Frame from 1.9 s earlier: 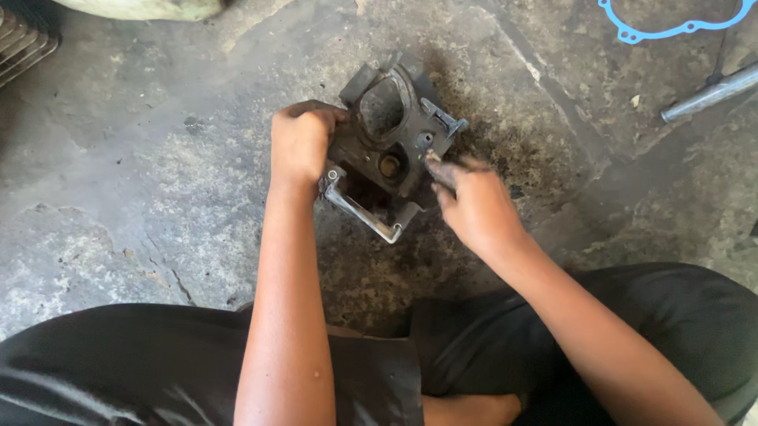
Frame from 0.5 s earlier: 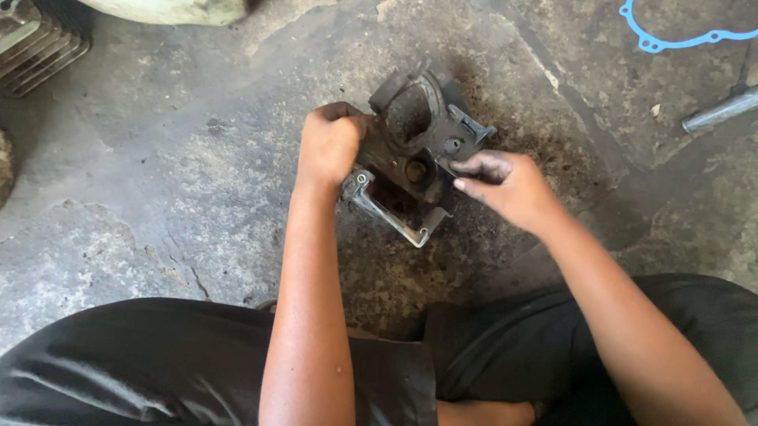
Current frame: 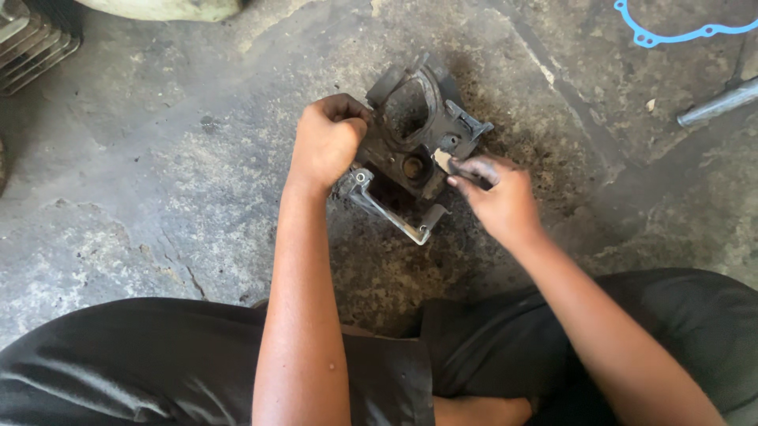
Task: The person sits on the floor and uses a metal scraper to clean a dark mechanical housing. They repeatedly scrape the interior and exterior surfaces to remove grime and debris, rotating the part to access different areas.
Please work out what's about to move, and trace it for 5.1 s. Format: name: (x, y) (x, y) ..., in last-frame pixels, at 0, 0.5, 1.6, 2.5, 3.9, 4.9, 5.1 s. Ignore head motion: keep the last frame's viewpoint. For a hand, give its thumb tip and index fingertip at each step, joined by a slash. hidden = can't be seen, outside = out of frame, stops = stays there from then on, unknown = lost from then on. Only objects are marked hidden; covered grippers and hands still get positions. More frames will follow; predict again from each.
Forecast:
dark metal engine housing: (412, 151) (413, 139) (412, 155) (435, 147) (439, 138) (431, 137) (429, 140)
flat metal scraper: (457, 169) (485, 149) (466, 171) (469, 153) (466, 157) (564, 116) (536, 110)
left hand: (357, 127)/(365, 121) (354, 117)/(360, 116) (349, 133)/(358, 132) (380, 126)/(375, 92) (402, 140)/(393, 93) (410, 149)/(358, 92) (387, 132)/(376, 92)
right hand: (453, 181)/(460, 167) (474, 156)/(482, 154) (456, 185)/(471, 177) (463, 163)/(480, 162) (461, 165)/(476, 171) (561, 103)/(568, 106) (522, 121)/(544, 107)

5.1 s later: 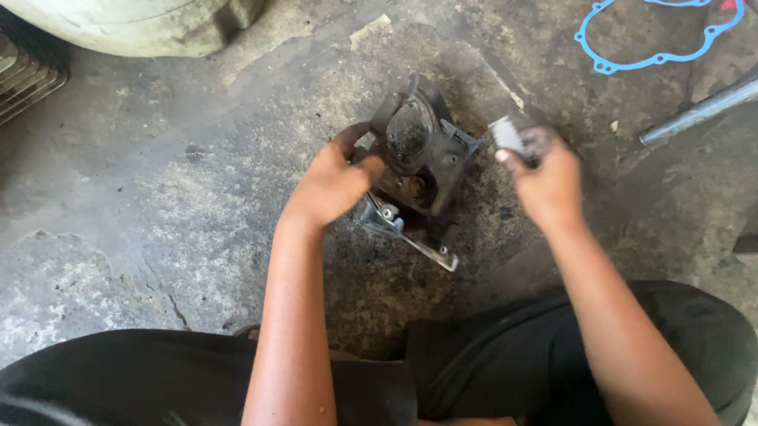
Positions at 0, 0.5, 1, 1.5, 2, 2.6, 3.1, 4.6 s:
dark metal engine housing: (415, 173) (406, 167) (408, 167) (404, 175) (407, 186) (407, 197) (409, 201) (414, 205)
flat metal scraper: (512, 142) (464, 160) (475, 153) (456, 161) (463, 175) (478, 176) (471, 183) (450, 208)
left hand: (375, 167)/(363, 129) (356, 154)/(355, 134) (358, 155)/(352, 134) (354, 160)/(345, 128) (358, 169)/(345, 118) (359, 172)/(342, 120) (361, 175)/(349, 122) (374, 172)/(377, 162)
right hand: (500, 153)/(519, 140) (464, 173)/(471, 153) (473, 165)/(484, 150) (460, 160)/(461, 154) (473, 175)/(467, 163) (482, 177)/(477, 167) (482, 184)/(473, 177) (448, 230)/(438, 205)

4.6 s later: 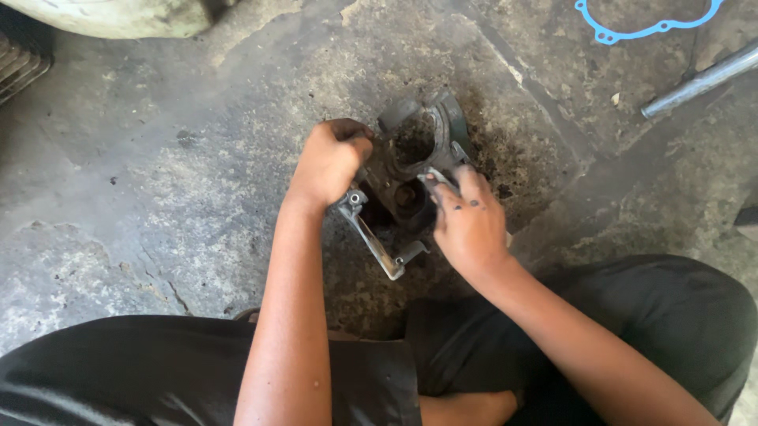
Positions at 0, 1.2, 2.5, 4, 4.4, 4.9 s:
dark metal engine housing: (406, 181) (412, 188) (420, 183) stops
flat metal scraper: (443, 183) (408, 164) (429, 201) (442, 188) (491, 182) (432, 210)
left hand: (363, 147)/(367, 137) (384, 148)/(382, 143) (385, 152)/(380, 146) (385, 150)/(380, 144) stops
right hand: (441, 206)/(431, 181) (413, 189)/(405, 169) (423, 198)/(423, 193) (427, 201)/(432, 195) (468, 191)/(469, 175) (438, 223)/(434, 208)

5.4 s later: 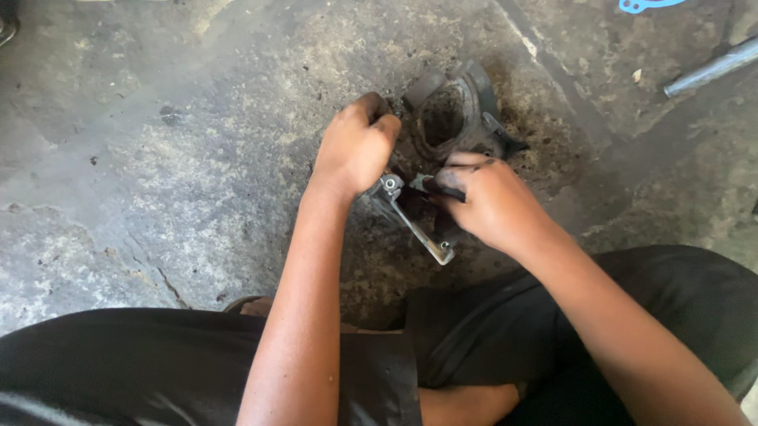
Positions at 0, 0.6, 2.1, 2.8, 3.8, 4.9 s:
flat metal scraper: (436, 188) (467, 178) (436, 169) hidden (456, 162) (441, 129)
left hand: (388, 122)/(384, 115) (389, 126)/(385, 124) (395, 123)/(390, 122) (402, 123)/(395, 117) (398, 117)/(388, 108) (422, 141)/(408, 121)
right hand: (442, 201)/(435, 187) (460, 194)/(463, 177) (450, 194)/(435, 174) (445, 185)/(429, 170) (455, 183)/(459, 158) (443, 144)/(447, 120)

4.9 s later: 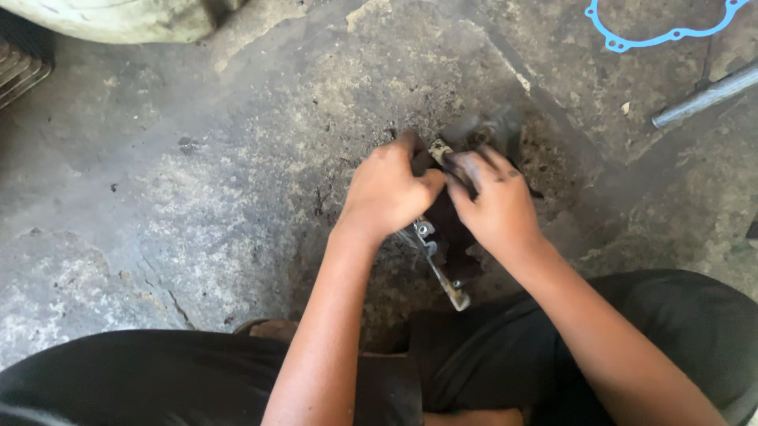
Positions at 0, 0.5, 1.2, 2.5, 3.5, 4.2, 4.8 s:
dark metal engine housing: (456, 199) (431, 114) (414, 77) (401, 145) (399, 144) (402, 149) (407, 159)
flat metal scraper: (450, 163) (576, 156) (620, 138) (492, 177) (487, 166) (456, 176) (439, 168)
left hand: (433, 176)/(419, 157) (397, 163)/(382, 117) (391, 146)/(404, 96) (342, 127)/(340, 128) (328, 129)/(329, 127) (339, 127)/(336, 128) (361, 129)/(350, 136)
right hand: (452, 177)/(456, 155) (599, 121)/(587, 117) (649, 97)/(638, 100) (490, 185)/(492, 162) (479, 176)/(484, 171) (452, 188)/(461, 177) (440, 189)/(445, 173)

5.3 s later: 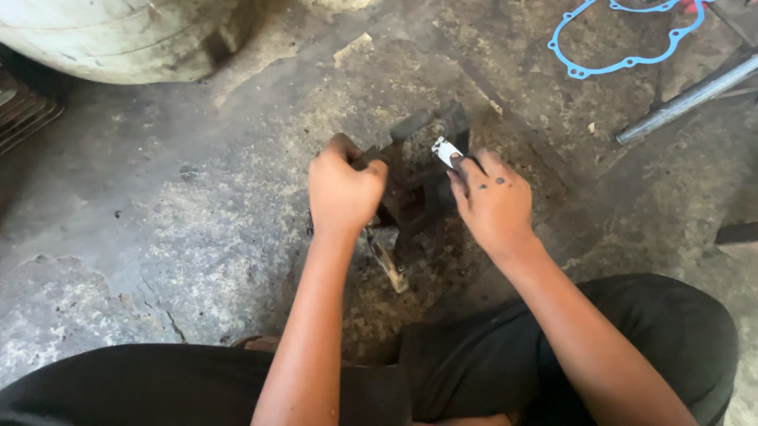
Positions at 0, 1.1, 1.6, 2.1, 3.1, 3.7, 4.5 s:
flat metal scraper: (451, 156) (468, 160) (449, 169) (434, 174) (446, 166) (440, 178) (432, 187)
right hand: (453, 179)/(458, 167) (466, 181)/(466, 157) (445, 191)/(452, 175) (440, 201)/(444, 183) (452, 205)/(446, 169) (443, 199)/(449, 175) (430, 192)/(435, 194)

